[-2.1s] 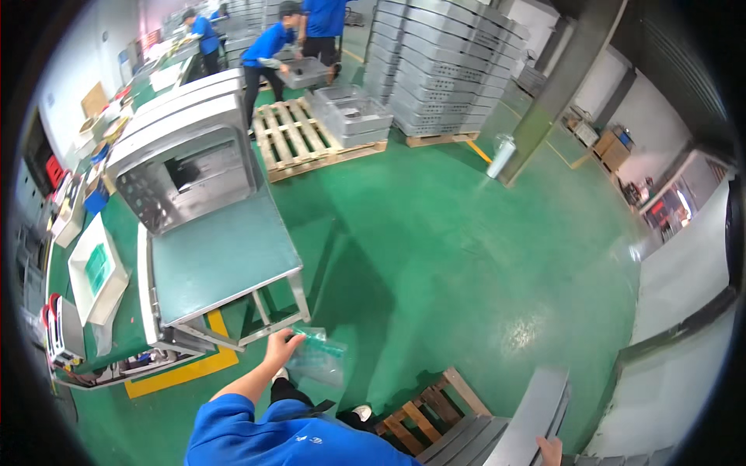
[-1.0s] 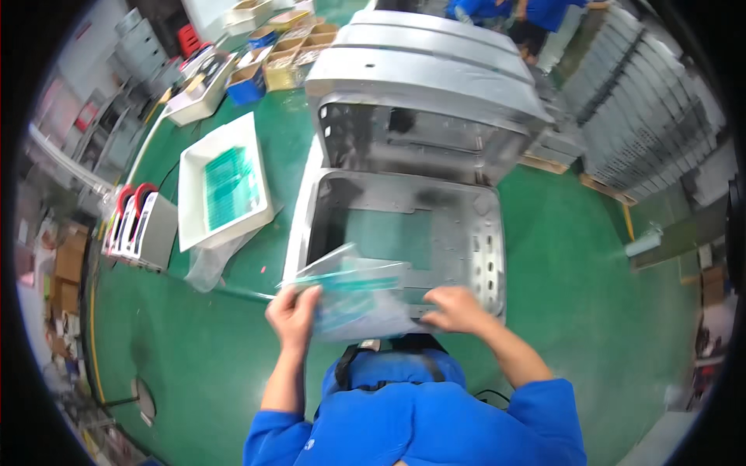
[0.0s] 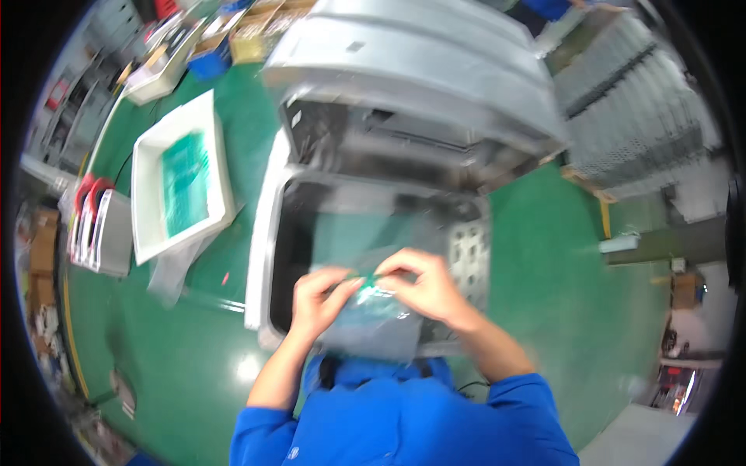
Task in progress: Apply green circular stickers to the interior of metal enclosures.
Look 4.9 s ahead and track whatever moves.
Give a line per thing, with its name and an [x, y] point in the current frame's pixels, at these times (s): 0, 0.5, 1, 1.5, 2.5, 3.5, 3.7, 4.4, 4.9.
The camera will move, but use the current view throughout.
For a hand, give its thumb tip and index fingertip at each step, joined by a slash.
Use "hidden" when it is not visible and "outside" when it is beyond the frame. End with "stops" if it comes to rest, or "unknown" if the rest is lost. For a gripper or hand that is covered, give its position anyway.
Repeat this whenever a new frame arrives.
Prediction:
clear sheets of green stickers: [373, 310] [390, 286] [392, 303] [381, 305] [363, 286] [350, 318] [340, 317] [358, 302] [354, 286]
left hand: [356, 286]/[353, 279] [374, 256]/[372, 252] [385, 276]/[380, 274] [361, 281]/[355, 278] [335, 267]/[329, 275] [332, 293]/[325, 298] [327, 296]/[320, 296] [346, 275]/[337, 278] [353, 270]/[348, 270]
right hand: [383, 282]/[382, 276] [410, 257]/[410, 249] [413, 284]/[416, 275] [406, 295]/[407, 280] unknown

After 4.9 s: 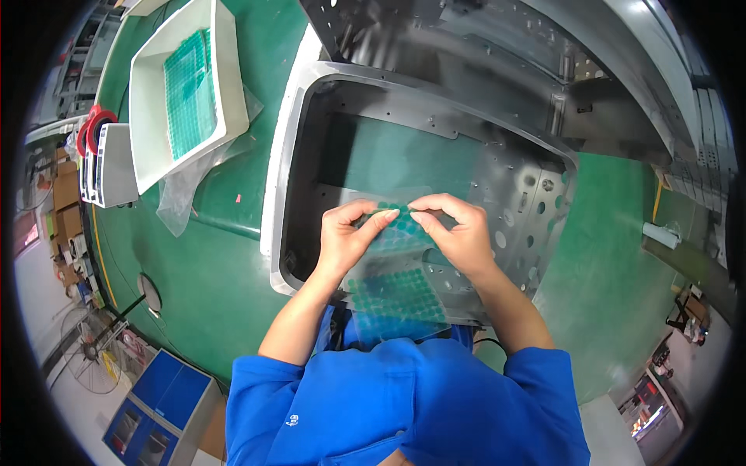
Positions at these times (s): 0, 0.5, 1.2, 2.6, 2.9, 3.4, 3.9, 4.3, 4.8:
clear sheets of green stickers: [390, 239] [392, 239] [411, 265] [410, 254] [401, 222] [423, 242] [392, 233] stops
green circular sticker: hidden [406, 210] [435, 125] stops
green circular sticker: hidden hidden hidden hidden hidden [428, 224] [489, 193] [482, 188] [481, 187]
left hand: [392, 217]/[387, 213] [389, 212]/[382, 213] [400, 260]/[392, 260] [392, 252]/[384, 254] [382, 217]/[375, 212] [418, 231]/[416, 229] [366, 209]/[365, 215] [368, 216]/[368, 223] [372, 216]/[371, 224]
right hand: [419, 215]/[418, 206] [419, 203]/[419, 200] [441, 127]/[441, 125] [444, 139]/[438, 128] [443, 172]/[440, 155] [442, 231]/[444, 224] [494, 195]/[495, 192] [489, 192]/[490, 189] [488, 191]/[488, 190]

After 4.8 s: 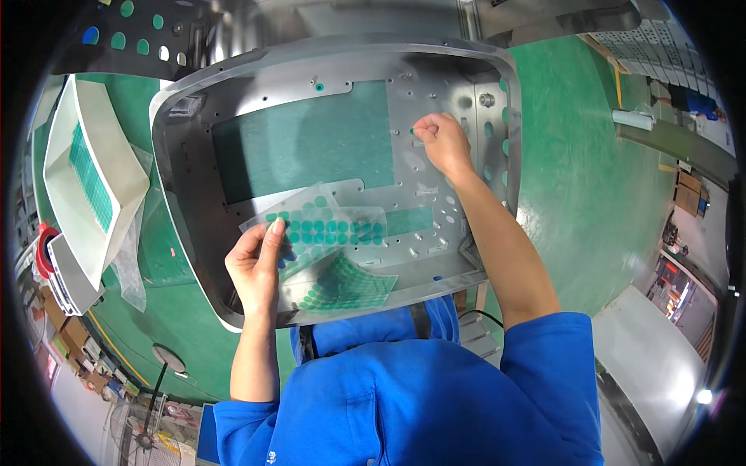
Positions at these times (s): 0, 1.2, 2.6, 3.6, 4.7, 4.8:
clear sheets of green stickers: [317, 231] [328, 244] [311, 395] [289, 343] [307, 279] [307, 278]
left hand: [279, 224]/[284, 230] [276, 236]/[283, 240] [260, 380]/[259, 368] [258, 328]/[257, 323] [256, 282]/[254, 283] [254, 283]/[252, 284]
right hand: [420, 132]/[420, 130] [352, 224]/[355, 193] [306, 402]/[305, 391] [297, 359]/[300, 345] [652, 191]/[664, 202] [651, 191]/[663, 201]

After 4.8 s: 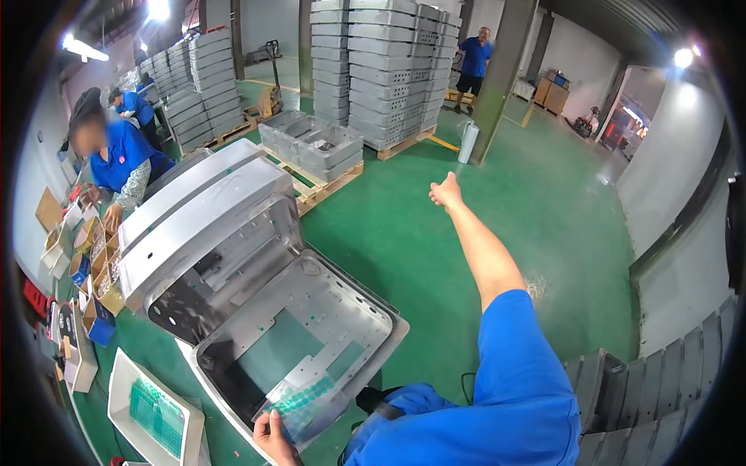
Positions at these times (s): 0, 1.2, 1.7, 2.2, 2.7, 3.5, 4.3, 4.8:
clear sheets of green stickers: [298, 400] [298, 406] [299, 410] [307, 414] [304, 407] [301, 409] [333, 426] [337, 428]
green circular sticker: hidden [279, 399] [278, 398] [284, 402] hidden hidden hidden [306, 368]
left hand: [272, 412]/[272, 415] [290, 407]/[287, 405] [289, 409]/[288, 409] [292, 413]/[292, 413] [280, 416]/[279, 415] [277, 417]/[277, 416] [324, 441]/[318, 441] [330, 442]/[324, 442]
right hand: [430, 186]/[448, 172] [289, 398]/[286, 395] [287, 396]/[286, 393] [294, 401]/[294, 397] [281, 332]/[281, 331] [402, 126]/[405, 127] [305, 357]/[305, 356] [310, 363]/[309, 363]

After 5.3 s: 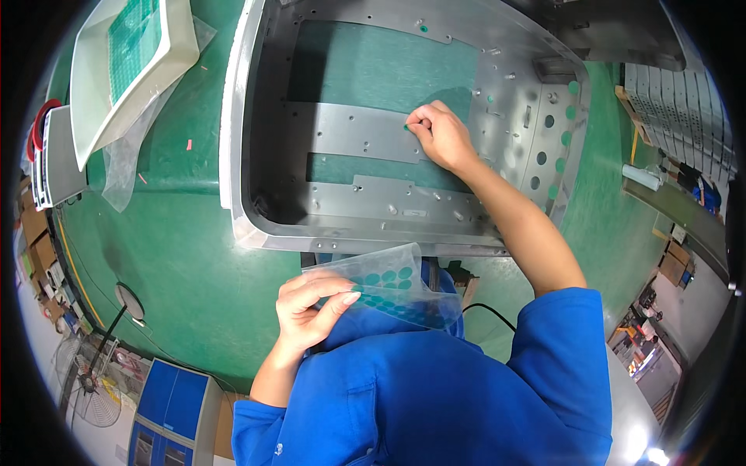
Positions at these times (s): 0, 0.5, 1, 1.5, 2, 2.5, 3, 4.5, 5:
clear sheets of green stickers: [387, 291] [389, 290] [366, 245] [344, 234] [369, 232] [344, 249] stops
left hand: [356, 295]/[350, 288] [355, 294]/[349, 287] [322, 250]/[316, 247] [325, 224]/[321, 218] [353, 244]/[346, 237] [322, 271]/[314, 262] stops
right hand: [414, 127]/[413, 125] [413, 129]/[413, 119] [397, 120]/[404, 104] [333, 207]/[331, 200] [323, 52]/[313, 51] [315, 61]/[305, 58] [310, 59]/[305, 57] stops

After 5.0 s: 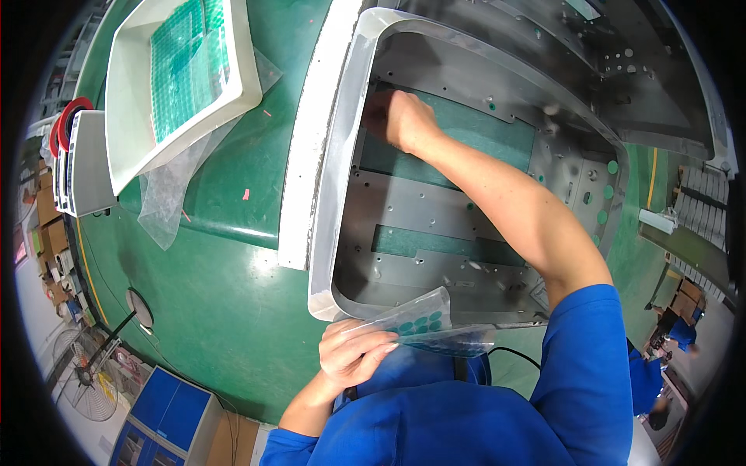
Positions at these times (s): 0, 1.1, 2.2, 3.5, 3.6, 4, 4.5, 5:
clear sheets of green stickers: [420, 326] [416, 318] [443, 360] [376, 370] [377, 369] [384, 371] [386, 369] [394, 359]
green circular sticker: hidden hidden [473, 342] [416, 255] [416, 255] [415, 255] [418, 257] [432, 285]
left hand: [394, 343]/[390, 335] [374, 311]/[364, 310] [418, 356]/[413, 356] [345, 378]/[334, 377] [345, 379]/[335, 378] [352, 380]/[342, 380] [355, 379]/[344, 379] [355, 371]/[348, 371]
right hand: [373, 122]/[373, 113] [469, 339]/[465, 304] [483, 345]/[484, 340] [426, 254]/[426, 252] [425, 254]/[426, 252] [424, 254]/[425, 251] [423, 256]/[426, 244] [444, 302]/[437, 281]

